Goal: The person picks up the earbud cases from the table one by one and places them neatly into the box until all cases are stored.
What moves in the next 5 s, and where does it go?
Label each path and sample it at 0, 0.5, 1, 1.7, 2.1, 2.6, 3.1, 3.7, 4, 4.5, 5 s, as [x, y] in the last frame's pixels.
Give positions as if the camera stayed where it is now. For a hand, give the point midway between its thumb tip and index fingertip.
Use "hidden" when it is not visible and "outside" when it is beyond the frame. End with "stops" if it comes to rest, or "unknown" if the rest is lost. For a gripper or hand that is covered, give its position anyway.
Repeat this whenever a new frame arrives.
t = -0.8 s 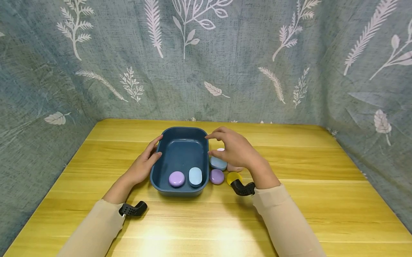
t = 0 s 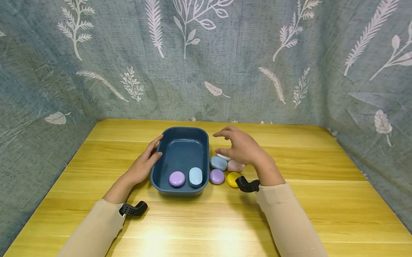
right hand: [219, 143] [224, 143] [230, 143] [238, 146] [240, 148] [241, 151] [241, 153] [242, 155] [243, 155] [245, 157] [244, 159]

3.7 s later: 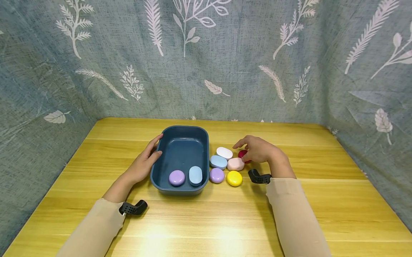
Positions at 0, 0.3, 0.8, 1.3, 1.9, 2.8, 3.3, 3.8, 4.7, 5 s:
round magenta earbud case: [245, 156] [245, 156] [245, 156] [245, 156] [245, 156] [247, 149] [245, 146] [241, 143] [222, 142] [218, 142]
right hand: [242, 154] [243, 154] [245, 155] [244, 157] [244, 157] [245, 149] [244, 146] [240, 143] [223, 143] [218, 143]

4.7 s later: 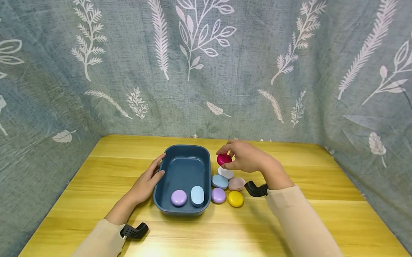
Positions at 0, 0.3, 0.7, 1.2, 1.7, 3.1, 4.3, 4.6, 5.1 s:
round magenta earbud case: [224, 160] [220, 160] [214, 160] [209, 161] [204, 165] [198, 172] [198, 175] stops
right hand: [224, 161] [220, 161] [215, 160] [209, 162] [204, 165] [199, 172] [198, 176] stops

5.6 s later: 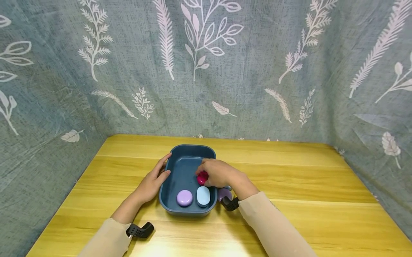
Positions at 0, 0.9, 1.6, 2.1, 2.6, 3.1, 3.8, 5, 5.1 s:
right hand: [204, 178] [204, 175] [208, 173] [210, 172] [215, 167] [222, 163] [226, 170] [226, 178] [226, 179]

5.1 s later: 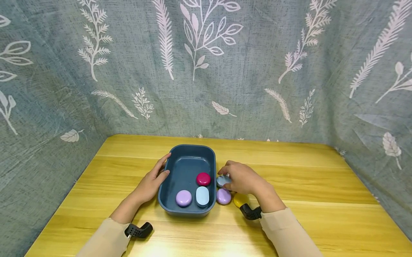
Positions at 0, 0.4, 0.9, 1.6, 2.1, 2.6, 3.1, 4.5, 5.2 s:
light blue oval earbud case: [225, 182] [225, 182] [224, 181] [224, 180] [223, 178] [224, 176] [225, 174] [225, 171] [219, 171]
right hand: [226, 179] [226, 180] [224, 180] [223, 180] [222, 178] [222, 176] [223, 173] [223, 169] [218, 169]

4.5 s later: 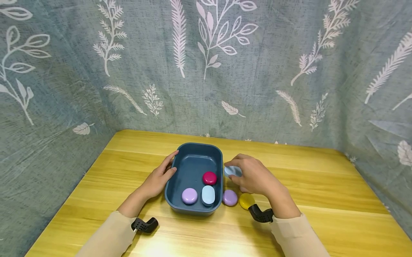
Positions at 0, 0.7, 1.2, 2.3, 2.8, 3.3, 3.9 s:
light blue oval earbud case: [233, 171] [227, 171] [219, 169] [206, 172] [202, 173] [200, 174] [198, 176]
right hand: [231, 170] [226, 169] [218, 168] [206, 170] [201, 171] [198, 173] [196, 175]

